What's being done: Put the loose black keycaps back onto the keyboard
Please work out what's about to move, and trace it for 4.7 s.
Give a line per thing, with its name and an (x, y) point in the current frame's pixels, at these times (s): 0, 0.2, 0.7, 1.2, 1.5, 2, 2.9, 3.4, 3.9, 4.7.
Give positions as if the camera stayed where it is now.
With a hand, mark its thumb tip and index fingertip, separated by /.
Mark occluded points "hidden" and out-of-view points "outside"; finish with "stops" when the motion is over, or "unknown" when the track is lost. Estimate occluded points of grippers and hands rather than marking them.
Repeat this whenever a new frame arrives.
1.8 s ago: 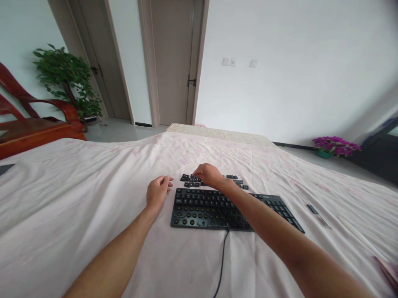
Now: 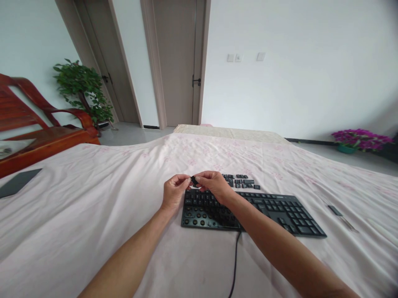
wide black keycap: (193, 180) (194, 180) (194, 181) (194, 182) (198, 191) (197, 196) (187, 207) (187, 208) (187, 208) (188, 202)
left hand: (191, 179)/(189, 178) (192, 179)/(190, 179) (192, 180)/(191, 179) (192, 180)/(191, 180) (184, 179)/(185, 180) (188, 187)/(189, 188) (188, 187)/(189, 188) (188, 187)/(189, 188) (188, 187)/(189, 188) (186, 184)/(188, 189)
right hand: (194, 179)/(193, 179) (195, 181)/(197, 181) (194, 183)/(197, 182) (195, 186)/(196, 183) (200, 192)/(199, 188) (200, 199)/(196, 193) (191, 209)/(190, 213) (190, 212)/(190, 215) (190, 209)/(188, 215) (209, 183)/(204, 181)

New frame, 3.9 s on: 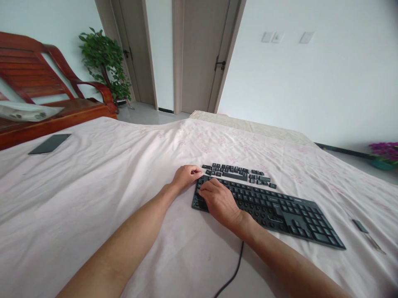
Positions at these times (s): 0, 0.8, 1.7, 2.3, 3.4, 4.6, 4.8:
small black keycap: (214, 165) (214, 165) (215, 164) (209, 165) (212, 171) (208, 190) (208, 191)
left hand: (202, 173)/(202, 174) (202, 170)/(202, 175) (200, 168)/(201, 172) (211, 167)/(210, 161) (211, 171)/(215, 168) (202, 172)/(201, 175) (202, 172)/(201, 175)
right hand: (203, 194)/(200, 198) (225, 173)/(219, 170) (215, 164)/(215, 163) (208, 162)/(212, 166) (215, 172)/(215, 172) (210, 195)/(210, 197) (210, 195)/(211, 198)

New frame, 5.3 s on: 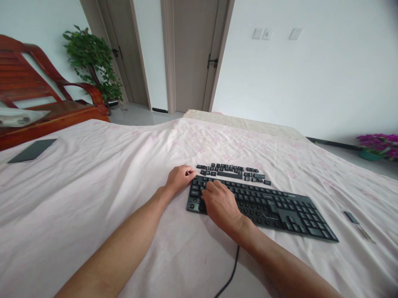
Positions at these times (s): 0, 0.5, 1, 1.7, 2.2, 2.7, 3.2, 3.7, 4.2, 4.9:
small black keycap: (213, 165) (213, 165) (213, 165) (213, 165) (213, 165) (198, 164) (198, 164) (199, 164) (201, 167) (202, 166)
left hand: (195, 172)/(195, 176) (195, 173)/(195, 175) (195, 173)/(196, 175) (196, 171)/(196, 175) (195, 170)/(195, 174) (198, 163)/(198, 167) (198, 162)/(195, 164) (198, 162)/(195, 165) (201, 165)/(197, 167) (199, 159)/(200, 166)
right hand: (205, 195)/(205, 201) (205, 198)/(204, 202) (204, 208)/(202, 209) (225, 164)/(221, 163) (214, 163)/(215, 163) (201, 161)/(200, 163) (200, 161)/(198, 165) (200, 164)/(198, 162) (202, 168)/(199, 168) (204, 167)/(202, 166)

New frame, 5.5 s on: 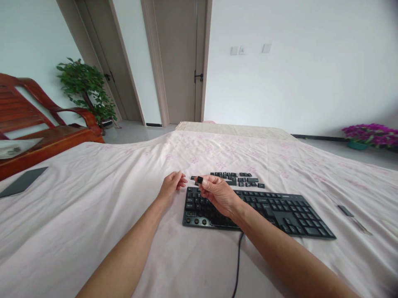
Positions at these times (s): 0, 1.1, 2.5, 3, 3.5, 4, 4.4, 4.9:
small black keycap: (199, 180) (202, 203) (201, 202) (202, 203) (202, 203) hidden hidden hidden
left hand: (182, 171)/(184, 177) (187, 180)/(188, 184) (187, 181)/(188, 185) (187, 181)/(188, 186) (184, 177)/(186, 176) (184, 175)/(183, 166) (180, 174)/(181, 166) (178, 174)/(181, 167)
right hand: (201, 181)/(198, 184) (205, 209)/(205, 211) (208, 219)/(206, 220) (217, 213)/(204, 206) (296, 189)/(300, 180) (305, 196)/(303, 191) stops

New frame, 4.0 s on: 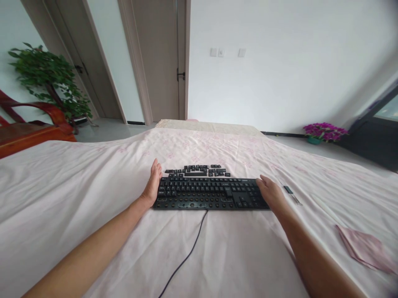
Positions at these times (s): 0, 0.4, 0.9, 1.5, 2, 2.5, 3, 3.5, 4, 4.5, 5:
small black keycap: (186, 167) (186, 167) (186, 167) (186, 167) (186, 167) (186, 167) (184, 165) (171, 166) (171, 169) (173, 170) (173, 172)
left hand: (155, 167)/(156, 160) (150, 166)/(154, 159) (147, 166)/(154, 160) (144, 166)/(150, 160) (146, 162)/(147, 159) (152, 163)/(149, 159) (152, 163)/(151, 159) (168, 169)/(167, 160) (170, 170)/(172, 165) (171, 172)/(173, 167) (174, 172)/(175, 167)
right hand: (258, 179)/(258, 176) (258, 180)/(259, 176) (256, 180)/(258, 176) (259, 182)/(259, 177) (200, 164)/(195, 165) (189, 163)/(185, 165) (186, 165)/(184, 165) (170, 166)/(172, 166) (171, 168)/(173, 171) (173, 167)/(176, 172) (172, 171)/(173, 172)

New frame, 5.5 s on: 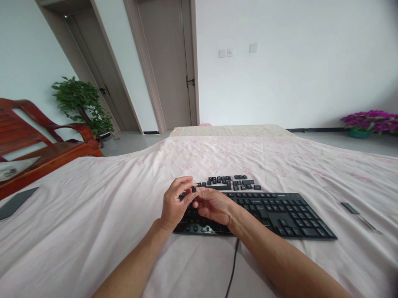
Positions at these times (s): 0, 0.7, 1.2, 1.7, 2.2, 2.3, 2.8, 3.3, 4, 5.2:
small black keycap: (193, 190) (194, 192) (191, 197) (193, 200) (199, 211) (198, 210) (199, 211) (199, 208) hidden hidden
left hand: (195, 191)/(197, 185) (198, 195)/(197, 189) (192, 200)/(191, 196) (186, 196)/(194, 195) (179, 188)/(182, 192) stops
right hand: (194, 190)/(193, 191) (197, 190)/(195, 185) (192, 198)/(186, 193) (197, 200)/(190, 198) (201, 214)/(198, 212) (200, 214)/(197, 212) (199, 215)/(200, 220) (206, 222)/(199, 220) (218, 180)/(213, 179) (210, 177)/(208, 180)

